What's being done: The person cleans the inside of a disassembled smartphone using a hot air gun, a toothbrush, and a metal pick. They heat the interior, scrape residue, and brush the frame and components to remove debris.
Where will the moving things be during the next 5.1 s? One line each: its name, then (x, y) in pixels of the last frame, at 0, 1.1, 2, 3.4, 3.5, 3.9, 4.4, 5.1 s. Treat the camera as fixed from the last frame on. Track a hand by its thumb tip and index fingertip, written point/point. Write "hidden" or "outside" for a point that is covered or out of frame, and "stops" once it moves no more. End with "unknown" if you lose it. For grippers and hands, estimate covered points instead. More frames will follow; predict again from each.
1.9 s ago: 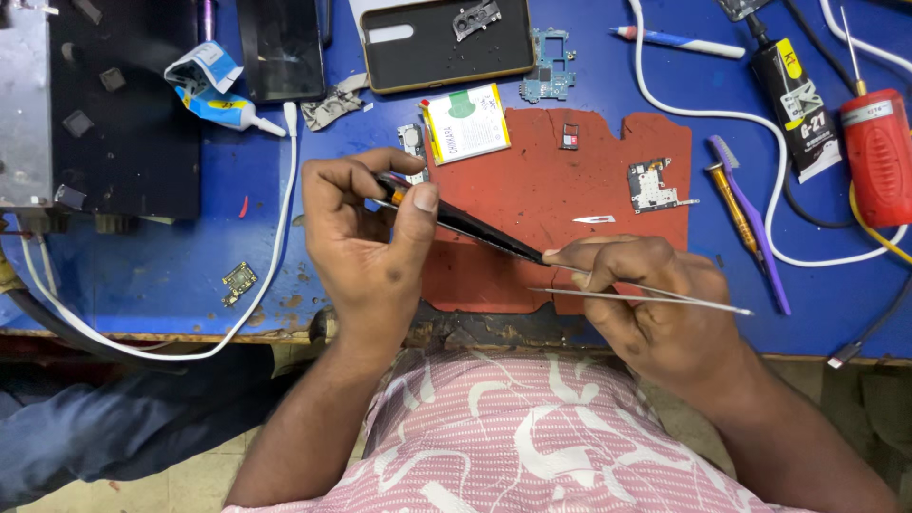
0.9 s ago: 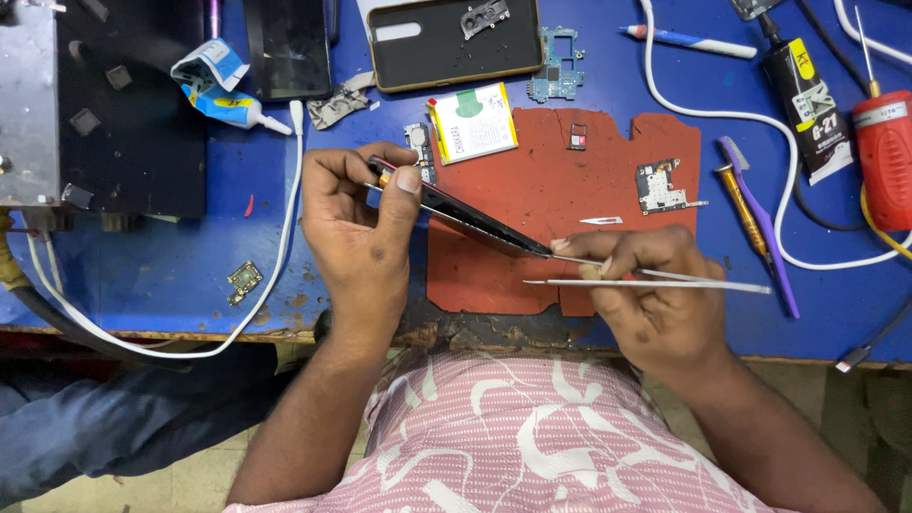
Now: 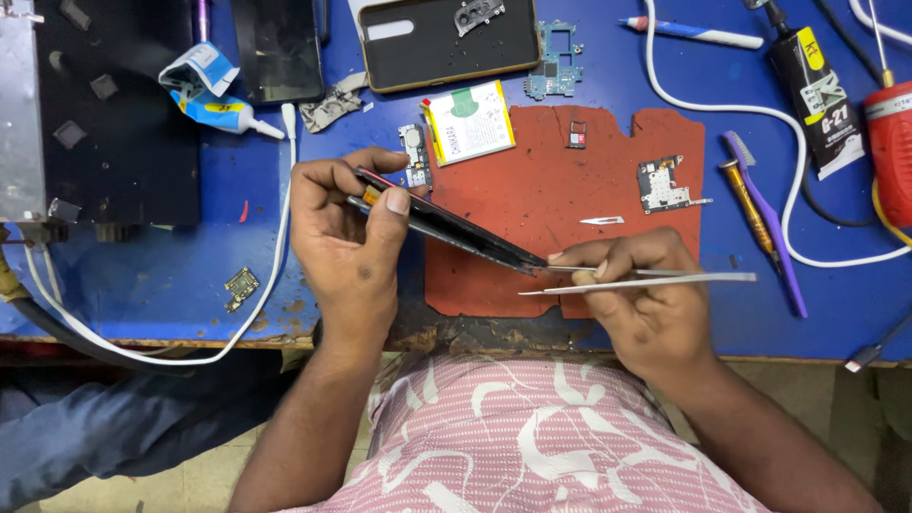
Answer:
smartphone mid-frame: (450, 218) (459, 205) (453, 182) (420, 185) (406, 180) (339, 187) (422, 242) (443, 274)
phone display panel: (443, 235) (430, 278) (519, 222) (648, 159) (662, 149) (831, 76) (666, 33) (666, 33)
metal tweezers: (641, 279) (683, 245) (646, 244) stops
left hand: (400, 189)/(360, 181) (384, 312)/(384, 173) (437, 271)/(427, 144) (365, 251)/(338, 113) (338, 251)/(302, 108) (274, 282)/(199, 144) (349, 307)/(322, 173) (368, 188)/(468, 159)
right hand: (591, 279)/(613, 268) (702, 254)/(685, 235) (513, 238)/(507, 219) (720, 139)/(691, 141) (756, 129)/(713, 132) (822, 88)/(859, 78) (795, 77)/(752, 44) (838, 175)/(895, 129)

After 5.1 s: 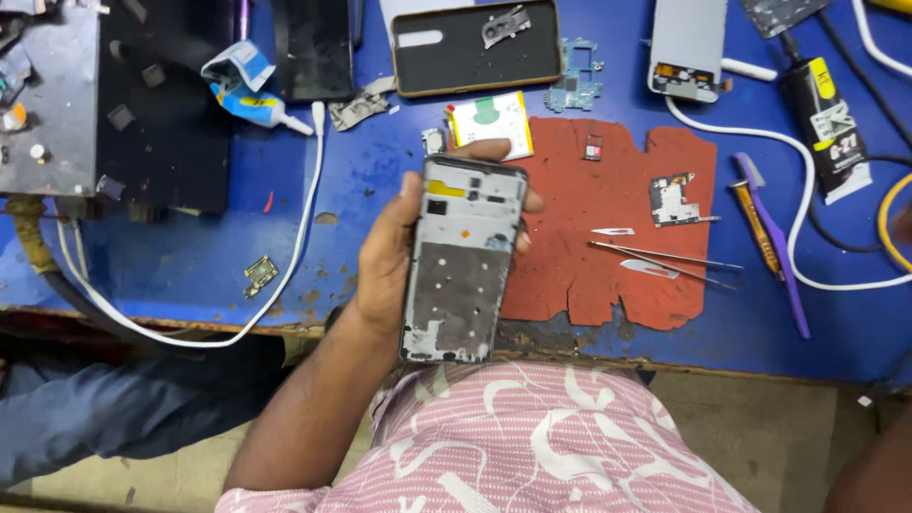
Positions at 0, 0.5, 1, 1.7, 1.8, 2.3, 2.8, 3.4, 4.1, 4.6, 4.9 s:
smartphone mid-frame: (463, 261) (455, 280) (451, 272) (452, 272) (451, 274) (448, 274) (450, 279) (458, 277) (460, 276) (465, 271) (471, 271)
red rotary tool with metal pick: hidden (722, 256) (694, 240) (728, 247) (697, 248) (704, 248) (665, 258) (624, 265) (590, 272) (570, 278) (558, 283)
left hand: (400, 172)/(494, 154) (451, 184)/(527, 204) (497, 194)/(539, 237) (500, 193)/(548, 238) (504, 198)/(546, 241) (500, 198)/(551, 241) (508, 208)/(553, 251) (513, 208)/(552, 244) (512, 208)/(547, 235) (514, 199)/(543, 230) (517, 196)/(543, 228)
right hand: (836, 204)/(890, 164) (695, 269)/(721, 211) (693, 256)/(699, 224) (719, 260)/(726, 227) (706, 261)/(717, 233) (696, 264)/(712, 229) (681, 269)/(680, 246) (640, 267)/(644, 254) (595, 271)/(603, 261) (583, 277)/(587, 264) (574, 288)/(572, 268)

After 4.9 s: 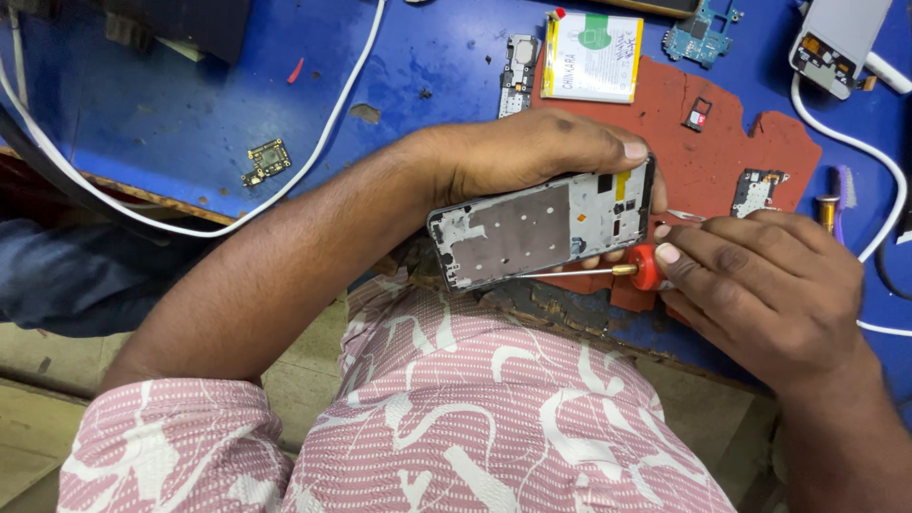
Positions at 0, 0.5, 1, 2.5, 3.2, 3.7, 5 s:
smartphone mid-frame: (542, 225) (545, 223) (551, 213) (542, 99) (562, 111) (565, 113) (566, 92)
red rotary tool with metal pick: (651, 268) (635, 274) (631, 277) (668, 284) (652, 285) (640, 278) (655, 292)
left hand: (639, 153)/(640, 197) (642, 148)/(644, 187) (636, 129)/(664, 180) outside outside outside outside
right hand: (657, 275)/(672, 255) (636, 279)/(653, 267) (636, 280)/(650, 268) (642, 289)/(682, 255) (627, 290)/(663, 261) (631, 299)/(656, 259) (625, 305)/(671, 267)

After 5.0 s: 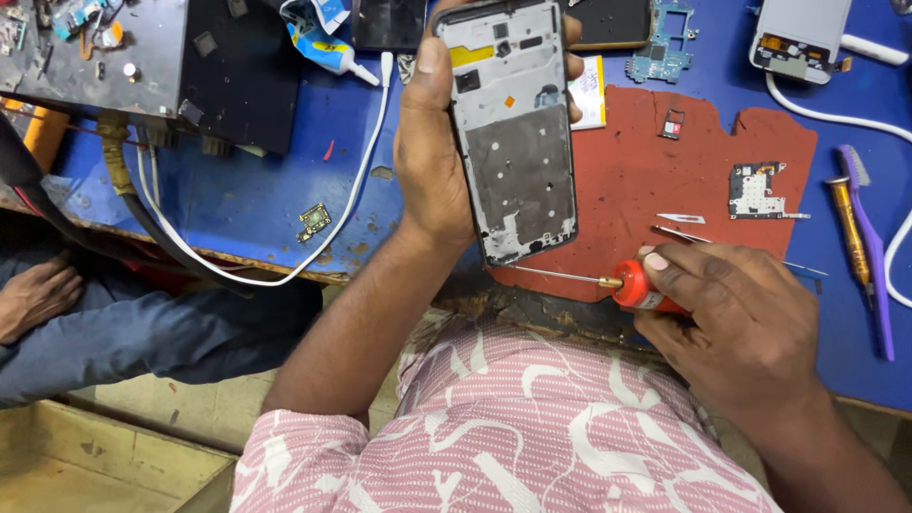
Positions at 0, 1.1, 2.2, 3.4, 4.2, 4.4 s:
smartphone mid-frame: (512, 133) (423, 125) (445, 148) (545, 195) (522, 203) (526, 206)
red rotary tool with metal pick: (650, 289) (652, 310) (638, 302) (718, 297) (707, 300) (699, 302)
left hand: (421, 46)/(508, 28) (300, 163)/(312, 50) (324, 199)/(332, 72) (557, 249)/(482, 110) (484, 263)/(470, 130) (487, 268)/(474, 139)
right hand: (629, 307)/(654, 263) (620, 325)/(654, 278) (608, 322)/(644, 275) (671, 310)/(719, 258) (681, 326)/(727, 279) (672, 325)/(716, 279)

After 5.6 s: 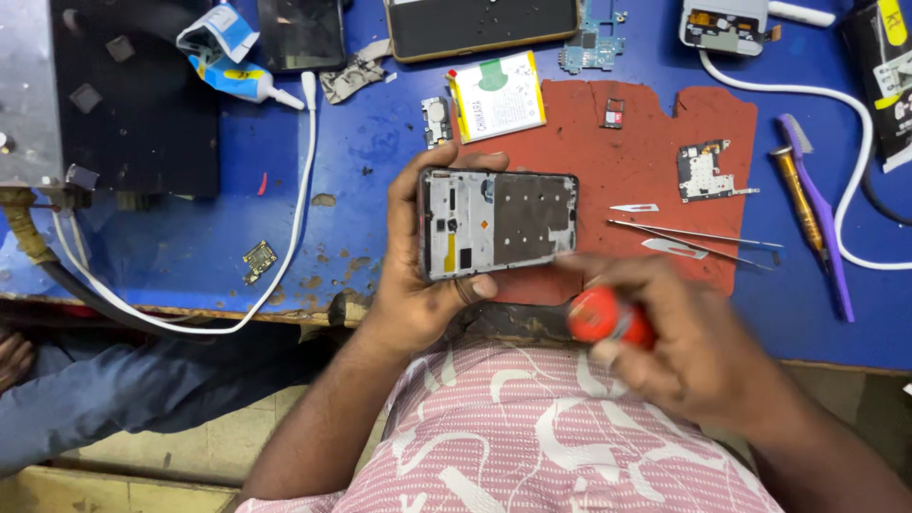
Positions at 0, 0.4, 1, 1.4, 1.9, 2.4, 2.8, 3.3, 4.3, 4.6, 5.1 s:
smartphone mid-frame: (499, 222) (489, 225) (477, 230) (478, 232) (477, 233) (476, 233) (479, 234) (476, 239) (482, 245) (490, 264) (482, 250)
red rotary tool with metal pick: (613, 319) (671, 292) (676, 294) (667, 296) (655, 297) (643, 297) (631, 298) (617, 301) (602, 304) (595, 309) (646, 308)
left hand: (497, 288)/(443, 152) (458, 298)/(414, 154) (445, 303)/(391, 166) (446, 307)/(394, 170) (450, 312)/(395, 171) (449, 317)/(396, 173) (457, 323)/(402, 177) (456, 333)/(402, 184) (465, 337)/(416, 188) (466, 330)/(436, 194) (419, 321)/(421, 178)
right hand: (606, 340)/(609, 282) (646, 308)/(682, 265) (654, 311)/(691, 272) (647, 308)/(677, 272) (637, 310)/(667, 272) (628, 312)/(653, 275) (616, 314)/(642, 275) (607, 317)/(622, 277) (588, 324)/(607, 277) (579, 331)/(599, 283) (625, 342)/(639, 272)

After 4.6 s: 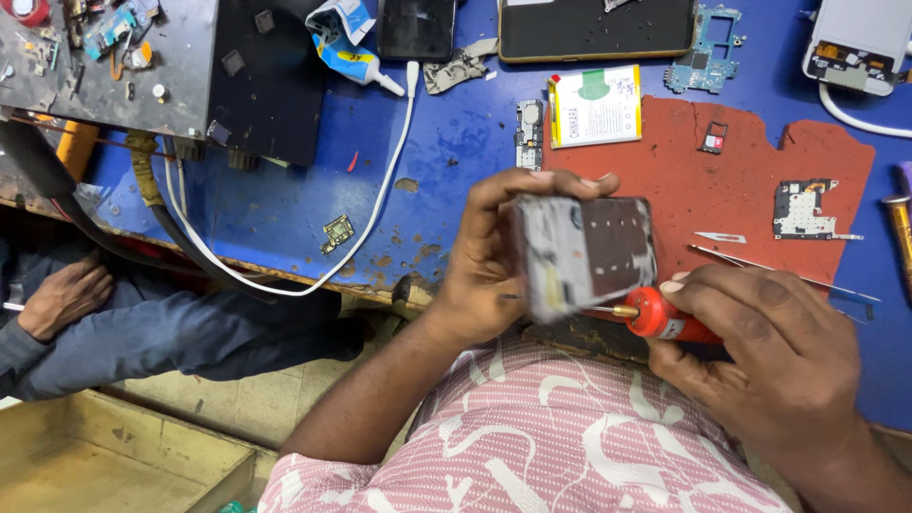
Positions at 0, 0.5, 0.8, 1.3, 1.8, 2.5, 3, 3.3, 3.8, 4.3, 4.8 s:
smartphone mid-frame: (584, 254) (580, 239) (567, 226) (583, 229) (593, 228) (583, 191) (604, 214) (604, 248) (563, 172) (547, 151) (568, 158)
red rotary tool with metal pick: (670, 316) (716, 325) (729, 328) (666, 312) (654, 312) (677, 320) (768, 315) (771, 314) (825, 318) (762, 291) (723, 295)
left hand: (551, 313)/(539, 181) (516, 295)/(524, 164) (471, 228)/(501, 161) (488, 215)/(524, 183) (495, 210)/(532, 185) (486, 200)/(514, 185) (559, 265)/(545, 175) (552, 267)/(536, 175) (557, 204)/(564, 147) (518, 158)/(565, 114) (499, 146)/(595, 145)
right hand: (647, 336)/(681, 291) (686, 357)/(715, 289) (690, 348)/(730, 291) (650, 330)/(673, 290) (646, 325)/(660, 294) (650, 333)/(689, 285) (717, 323)/(768, 276) (724, 324)/(777, 272) (763, 323)/(833, 278) (733, 301)/(776, 269) (702, 303)/(731, 273)

